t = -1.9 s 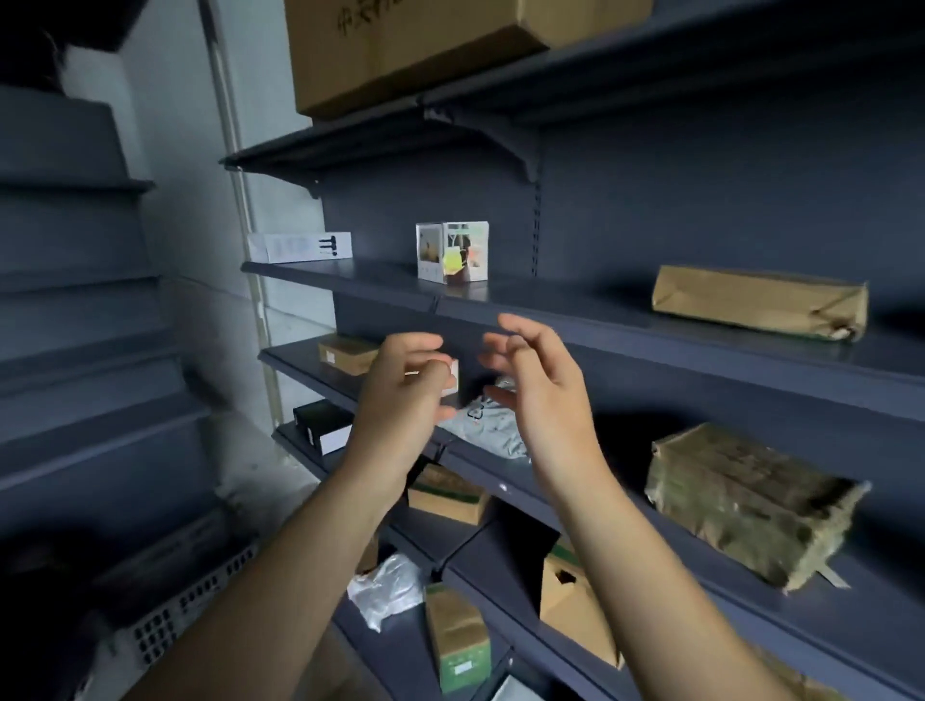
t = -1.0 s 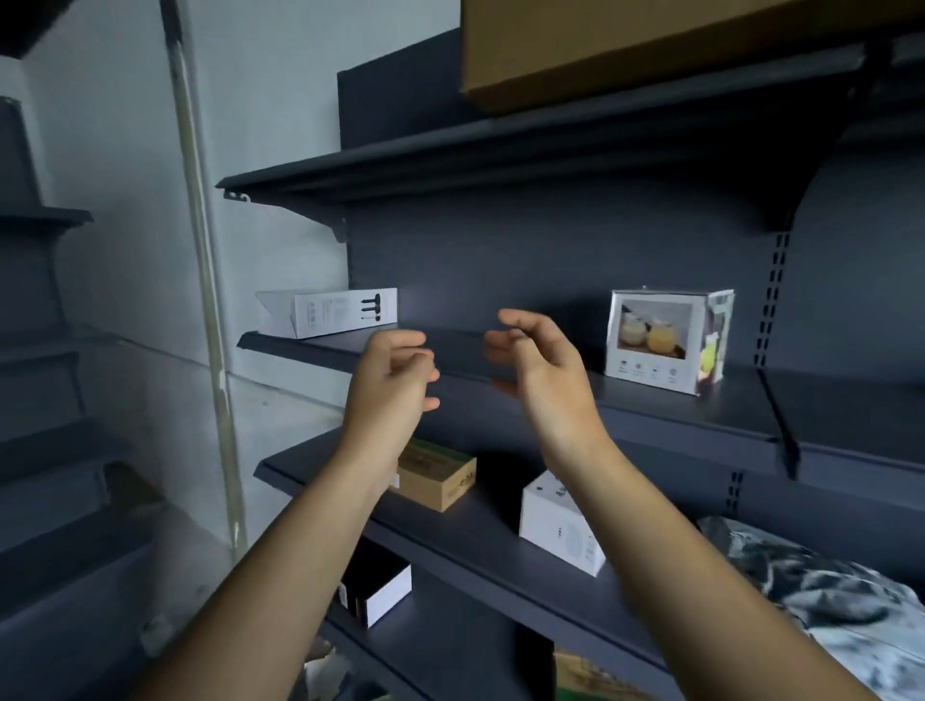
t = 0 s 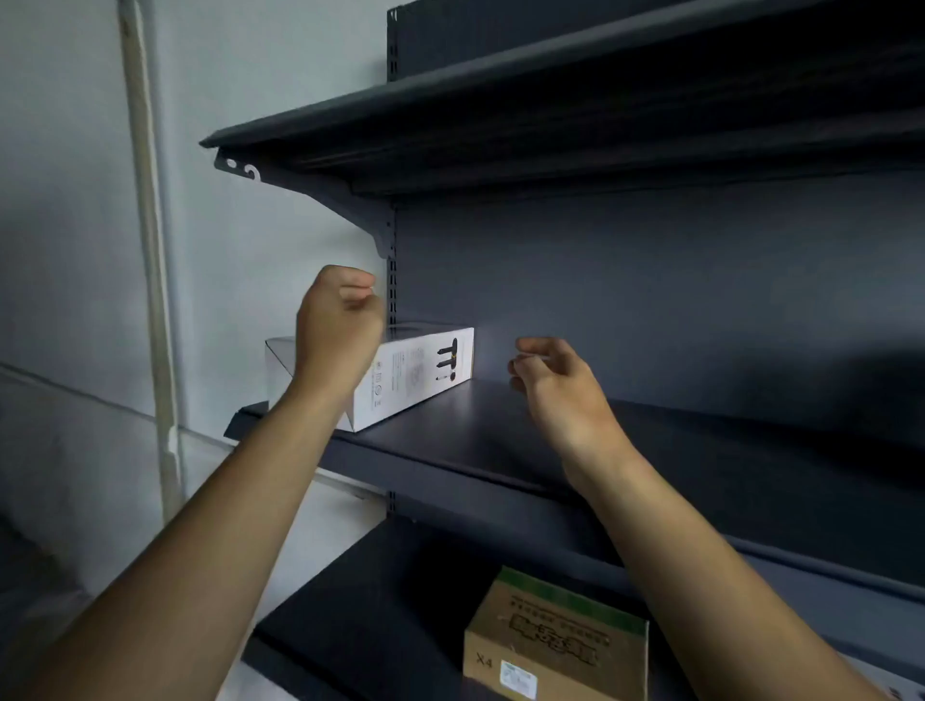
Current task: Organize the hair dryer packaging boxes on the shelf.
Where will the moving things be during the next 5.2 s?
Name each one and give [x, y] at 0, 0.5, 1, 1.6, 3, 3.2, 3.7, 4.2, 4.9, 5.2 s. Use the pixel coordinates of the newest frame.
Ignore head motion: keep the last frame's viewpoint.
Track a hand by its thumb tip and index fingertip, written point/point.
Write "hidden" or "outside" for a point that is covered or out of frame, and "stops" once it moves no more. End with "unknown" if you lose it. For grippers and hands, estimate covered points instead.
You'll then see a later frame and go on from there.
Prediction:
white hair dryer box: [390, 374] [383, 381] [467, 358] [522, 339] [673, 572] [708, 618] [668, 596] [607, 597] [646, 571] [611, 535]
left hand: [362, 300]/[371, 278] [310, 329]/[316, 350] [401, 332]/[415, 345] [473, 335]/[454, 325] outside/[591, 583] outside/[669, 686] outside/[566, 587] [518, 669]/[509, 609] [574, 655]/[593, 615] [531, 629]/[516, 594]
right hand: [520, 356]/[510, 340] [423, 348]/[406, 373] [505, 339]/[492, 347] [605, 338]/[576, 340] [923, 677]/[855, 604] outside outside outside/[743, 626] outside/[753, 668] outside/[801, 633]

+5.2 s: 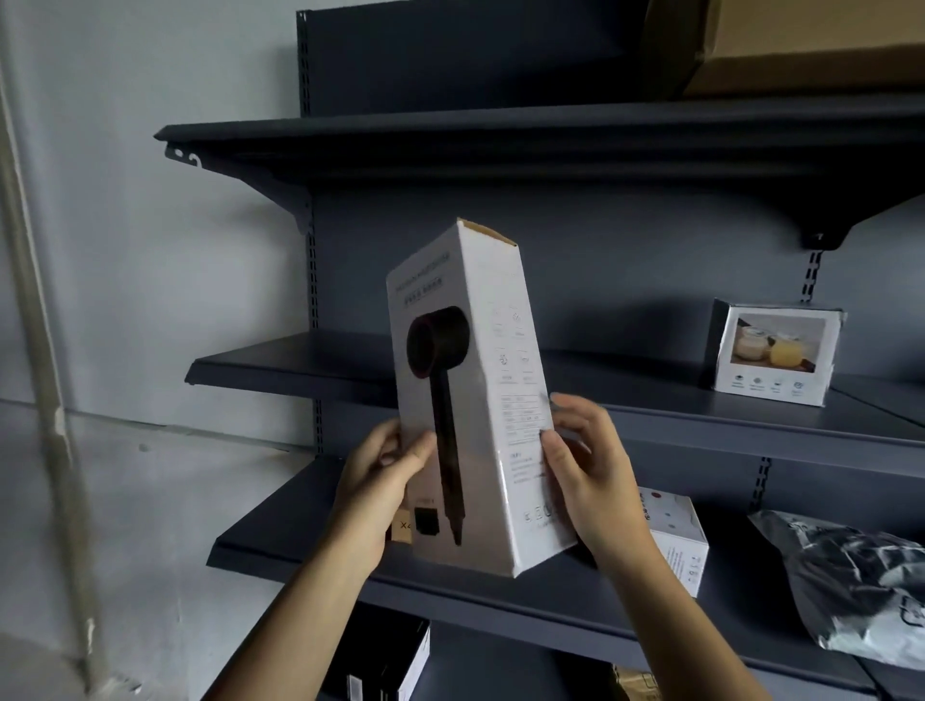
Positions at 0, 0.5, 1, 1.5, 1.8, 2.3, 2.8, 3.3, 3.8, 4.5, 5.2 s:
white hair dryer box: [477, 400] [500, 400] [502, 395] [483, 404] [478, 396] [498, 405] [501, 392] [531, 373] [508, 412] [493, 403] [449, 384]
left hand: [433, 434]/[425, 419] [447, 431]/[437, 406] [452, 431]/[442, 403] [443, 424]/[456, 423] [450, 414]/[461, 417] [457, 431]/[455, 414] [433, 414]/[445, 382] [432, 376]/[462, 352] [448, 448]/[439, 395] [419, 454]/[414, 387] [399, 367]/[383, 361]
right hand: [541, 439]/[542, 406] [552, 423]/[534, 414] [563, 415]/[527, 425] [546, 431]/[540, 405] [517, 431]/[515, 396] [563, 420]/[529, 422] [563, 425]/[557, 383] [573, 387]/[559, 400] [581, 379]/[565, 387] [516, 475]/[541, 402] [524, 358]/[507, 365]

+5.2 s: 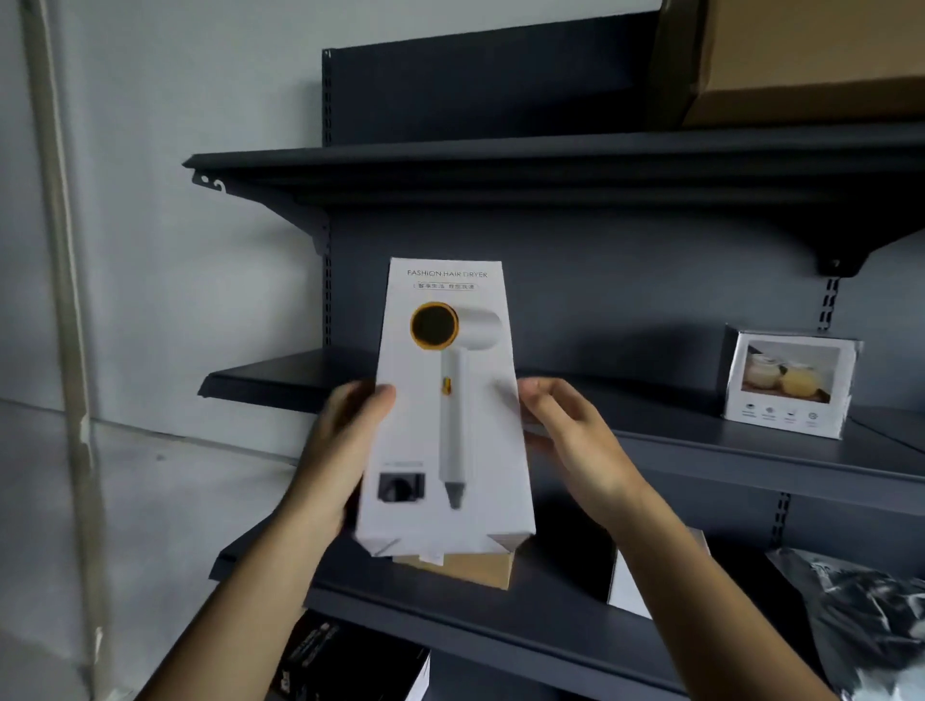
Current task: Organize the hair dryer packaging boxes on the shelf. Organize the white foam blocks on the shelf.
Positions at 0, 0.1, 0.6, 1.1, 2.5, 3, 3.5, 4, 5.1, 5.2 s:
white hair dryer box: [447, 405] [423, 393] [358, 358] [348, 344] hidden hidden hidden hidden hidden hidden
left hand: [397, 386]/[384, 380] [374, 362]/[373, 377] [328, 324]/[345, 334] [345, 337]/[338, 318] outside unknown
right hand: [520, 381]/[506, 387] [492, 383]/[478, 364] [398, 309]/[408, 332] [410, 326]/[433, 315] outside unknown

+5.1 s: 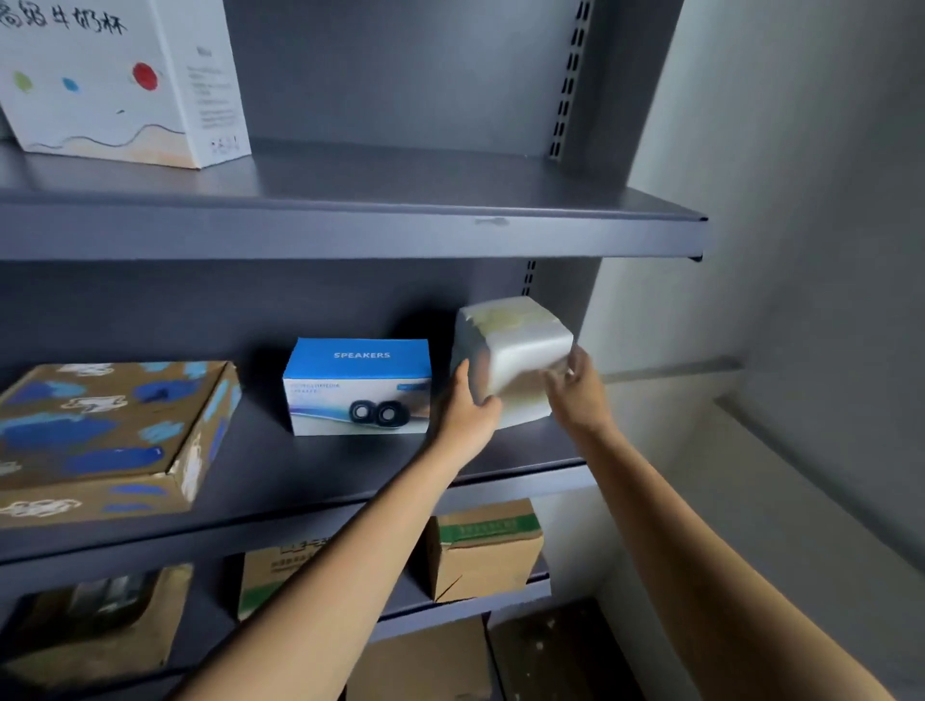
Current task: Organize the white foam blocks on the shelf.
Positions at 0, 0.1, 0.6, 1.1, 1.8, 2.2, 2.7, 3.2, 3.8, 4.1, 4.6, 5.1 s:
white foam block: [512, 357] [509, 357] [527, 367] [530, 368] [519, 375] [511, 374] [517, 362] [513, 363] [514, 374] [514, 374] [507, 363] [508, 366]
left hand: [494, 396]/[467, 356] [495, 398]/[472, 358] [493, 395]/[508, 361] [491, 373]/[482, 348] [522, 385]/[463, 356] [522, 386]/[470, 359] [477, 372]/[483, 352] [497, 392]/[467, 345] [475, 381]/[477, 358] [460, 408]/[475, 361] [458, 378]/[469, 354] [469, 398]/[452, 347]
right hand: [541, 375]/[556, 357] [528, 379]/[546, 359] [508, 393]/[578, 331] [549, 375]/[583, 320] [581, 376]/[566, 360] [567, 368]/[567, 351] [561, 361]/[546, 366] [559, 383]/[562, 361] [583, 356]/[555, 369] [577, 348]/[559, 360] [564, 392]/[555, 371] [568, 366]/[551, 363]

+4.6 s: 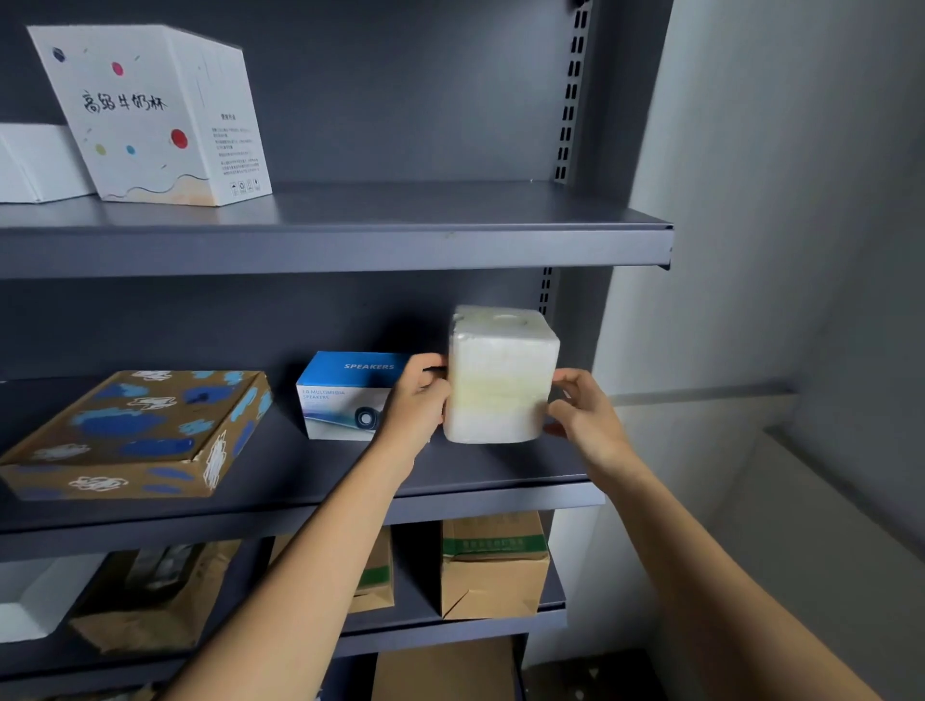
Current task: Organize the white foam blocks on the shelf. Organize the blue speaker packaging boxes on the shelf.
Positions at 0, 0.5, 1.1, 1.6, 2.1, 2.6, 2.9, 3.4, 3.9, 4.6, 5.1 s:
blue and white speaker box: [354, 395] [354, 395] [354, 395] [354, 395] [354, 395] [362, 391] [332, 380] [328, 363] [337, 361] [317, 358] [329, 366]
left hand: [443, 387]/[454, 364] [454, 406]/[442, 358] [456, 388]/[461, 368] [468, 414]/[472, 374] [400, 402]/[413, 378] [305, 402]/[309, 388] [291, 385]/[296, 377] [320, 383]/[309, 358] [304, 378]/[303, 372] [289, 364]/[283, 355] [278, 380]/[286, 368]
right hand: [554, 405]/[544, 384] [557, 378]/[541, 376] [561, 381]/[544, 380] [537, 399]/[548, 377] [471, 395]/[468, 378] [410, 404]/[416, 397] [364, 366]/[385, 362] [339, 357]/[382, 342] [351, 364]/[369, 348] [362, 368]/[357, 352] [372, 366]/[407, 356]

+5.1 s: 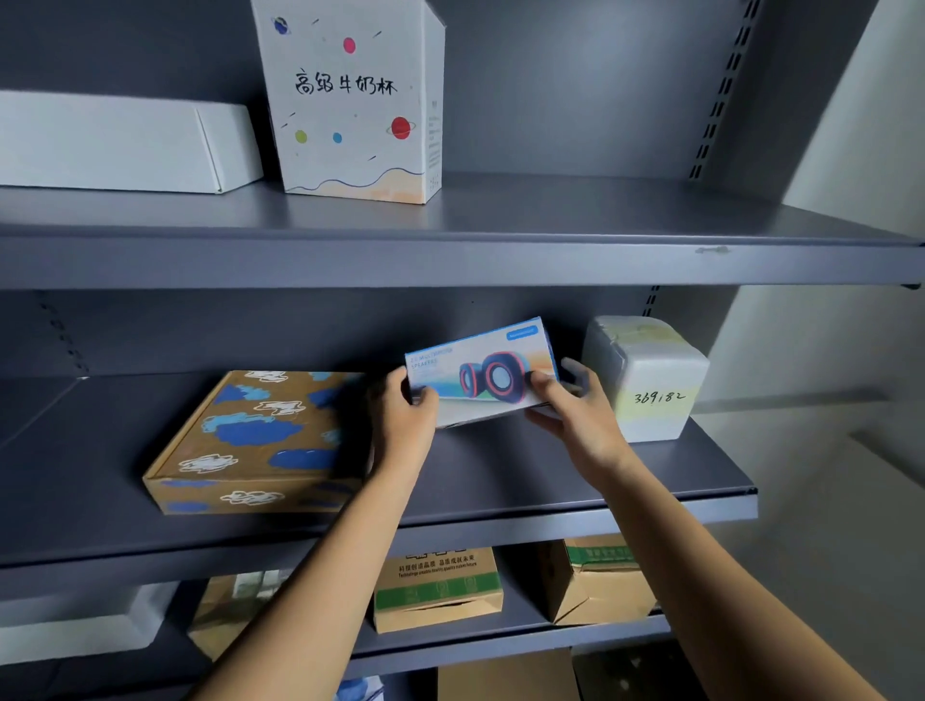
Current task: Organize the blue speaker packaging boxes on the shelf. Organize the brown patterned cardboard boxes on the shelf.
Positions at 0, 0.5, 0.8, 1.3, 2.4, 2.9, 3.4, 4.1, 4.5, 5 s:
blue and white speaker box: [481, 373] [495, 346] [467, 352] [481, 363] [494, 380] [491, 395] stops
brown cardboard box with blue pattern: [263, 439] [263, 439] [263, 439] [263, 439] [263, 439] [263, 439] [263, 439] [280, 439] [272, 433] [198, 411]
left hand: [430, 388]/[428, 373] [487, 369]/[470, 349] [502, 354]/[451, 350] [430, 336]/[426, 357] [429, 412]/[429, 380] [432, 381]/[428, 380] [411, 396]/[420, 375] [157, 477]/[167, 447] [154, 479]/[158, 465] [71, 416]/[72, 397]
right hand: [533, 375]/[553, 363] [501, 367]/[526, 340] [519, 390]/[489, 357] [553, 365]/[560, 353] [550, 404]/[560, 386] [546, 378]/[556, 372] [499, 403]/[504, 370] [341, 448]/[360, 449] [332, 433]/[338, 443] [258, 389]/[228, 421]

